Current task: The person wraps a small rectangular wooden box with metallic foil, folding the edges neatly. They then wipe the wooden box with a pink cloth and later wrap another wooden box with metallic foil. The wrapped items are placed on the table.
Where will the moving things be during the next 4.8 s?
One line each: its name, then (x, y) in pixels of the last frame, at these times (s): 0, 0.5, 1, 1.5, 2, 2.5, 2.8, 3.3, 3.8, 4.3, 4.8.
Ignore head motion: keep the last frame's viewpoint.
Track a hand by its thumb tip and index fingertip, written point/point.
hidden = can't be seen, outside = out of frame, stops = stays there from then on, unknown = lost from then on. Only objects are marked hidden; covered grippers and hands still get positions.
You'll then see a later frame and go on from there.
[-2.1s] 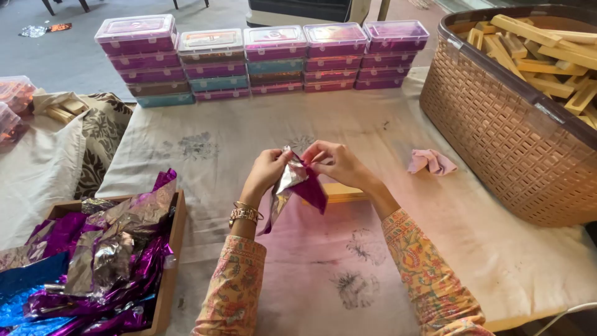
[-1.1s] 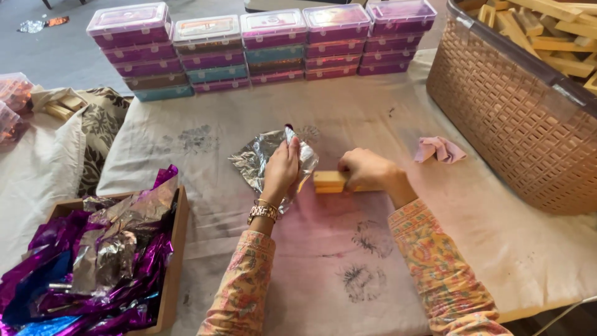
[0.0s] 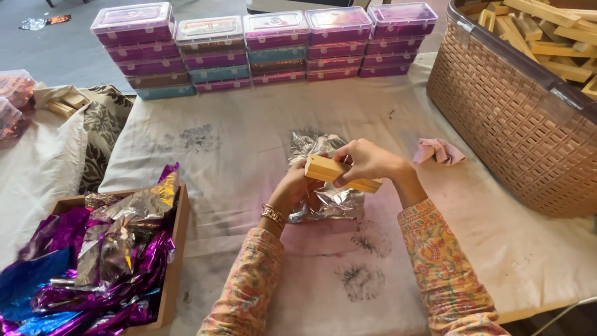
purple and silver foil sheet: (324, 182) (326, 166) (321, 161) (324, 162) stops
small rectangular wooden box: (341, 175) (331, 194) (328, 193) (328, 191) (327, 188) (327, 185) (327, 185) (332, 186) (339, 183) hidden hidden
left hand: (319, 164)/(327, 156) (302, 147)/(314, 150) (300, 180)/(301, 166) (307, 176)/(302, 164) (315, 195)/(310, 172) (314, 185)/(308, 174) (317, 195)/(311, 176) (321, 213)/(322, 172) (323, 202)/(322, 194) (328, 193)/(323, 173) (321, 183)/(323, 176)
right hand: (338, 187)/(335, 169) (325, 207)/(326, 187) (327, 207)/(324, 187) (328, 205)/(322, 184) (327, 201)/(320, 175) (337, 193)/(330, 174) (340, 198)/(330, 176) (343, 199)/(334, 179) (339, 198)/(327, 176) (346, 193)/(334, 177) (347, 188)/(338, 176)

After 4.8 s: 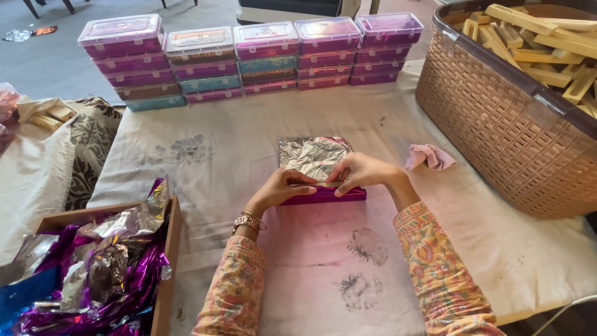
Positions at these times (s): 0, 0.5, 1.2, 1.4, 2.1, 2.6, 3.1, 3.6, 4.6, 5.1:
left hand: (314, 191)/(315, 183) (315, 189)/(306, 181) (322, 201)/(317, 188) (322, 198)/(319, 188) (317, 205)/(313, 194) (316, 201)/(316, 188) (314, 200)/(312, 185) (316, 197)/(309, 179) (310, 188)/(307, 177) (305, 199)/(308, 175)
right hand: (340, 195)/(330, 183) (339, 193)/(328, 183) (338, 192)/(328, 184) (339, 191)/(330, 183) (337, 183)/(331, 180) (336, 178)/(332, 175) (344, 196)/(338, 179) (341, 198)/(338, 179) (340, 193)/(335, 176) (340, 190)/(334, 173)

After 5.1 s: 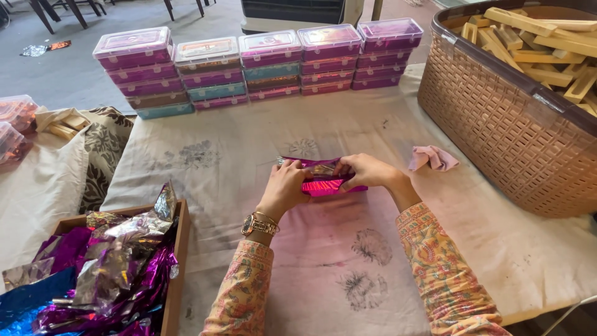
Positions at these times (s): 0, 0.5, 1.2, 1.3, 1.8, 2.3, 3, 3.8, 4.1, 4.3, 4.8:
left hand: (308, 199)/(311, 177) (309, 199)/(305, 183) (320, 188)/(307, 173) (322, 187)/(313, 174) (317, 171)/(323, 161) (323, 194)/(319, 148) (323, 189)/(329, 145) (324, 183)/(330, 173) (321, 184)/(324, 179) (322, 183)/(321, 176) (317, 177)/(319, 176)
right hand: (343, 191)/(337, 174) (340, 184)/(335, 176) (345, 191)/(339, 174) (345, 191)/(339, 173) (344, 193)/(336, 174) (345, 194)/(337, 175) (352, 177)/(342, 146) (359, 184)/(353, 175) (351, 189)/(341, 173) (350, 188)/(344, 174) (345, 179)/(340, 171)

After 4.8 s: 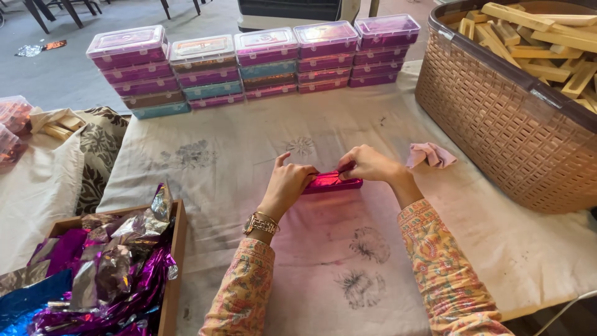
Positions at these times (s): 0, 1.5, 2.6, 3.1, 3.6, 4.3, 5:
purple and silver foil sheet: (326, 182) (322, 178) (293, 161) (274, 162) (271, 162) (265, 162) (266, 174)
left hand: (315, 176)/(317, 174) (310, 189)/(313, 174) (290, 174)/(281, 165) (273, 175)/(260, 172) (268, 169)/(257, 168) (254, 163)/(250, 169) (252, 111)/(250, 97)
right hand: (343, 178)/(339, 169) (340, 171)/(332, 165) (345, 146)/(344, 133) (341, 156)/(339, 145) (341, 157)/(339, 149) (341, 158)/(340, 150) (379, 134)/(382, 123)

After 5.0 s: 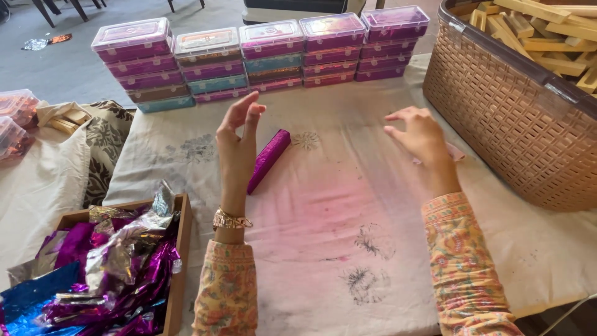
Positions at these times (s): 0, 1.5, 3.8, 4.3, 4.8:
pink cloth: (452, 153) (329, 149) hidden hidden (330, 211)
left hand: (257, 107)/(255, 93) (322, 144)/(308, 137) unknown
right hand: (385, 130)/(388, 119) (388, 106)/(412, 64) outside outside outside

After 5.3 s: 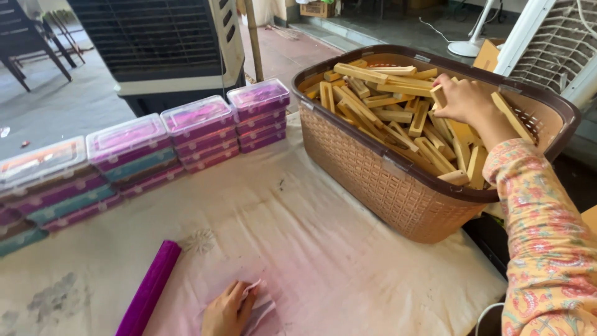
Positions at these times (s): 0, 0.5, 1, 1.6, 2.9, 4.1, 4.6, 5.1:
pink cloth: (258, 303) (237, 304) (238, 330) (248, 322) (226, 292) (233, 310) (247, 303) (243, 304)
slotted wooden box: (439, 97) (435, 129) (290, 238) outside stops
slotted wooden box: (459, 130) (459, 151) (322, 168) (271, 271) stops
left hand: (254, 294)/(252, 288) (234, 293)/(229, 292) (235, 322)/(231, 319) outside/(230, 326) (205, 310)/(204, 304) (224, 326)/(208, 317) (234, 318)/(206, 297) (235, 314)/(226, 297)
right hand: (437, 118)/(439, 89) (426, 125)/(422, 113) (327, 151)/(328, 123) (273, 245)/(271, 236) (248, 286)/(243, 254) (249, 310)/(233, 275) (258, 269)/(255, 269) (257, 290)/(247, 273)

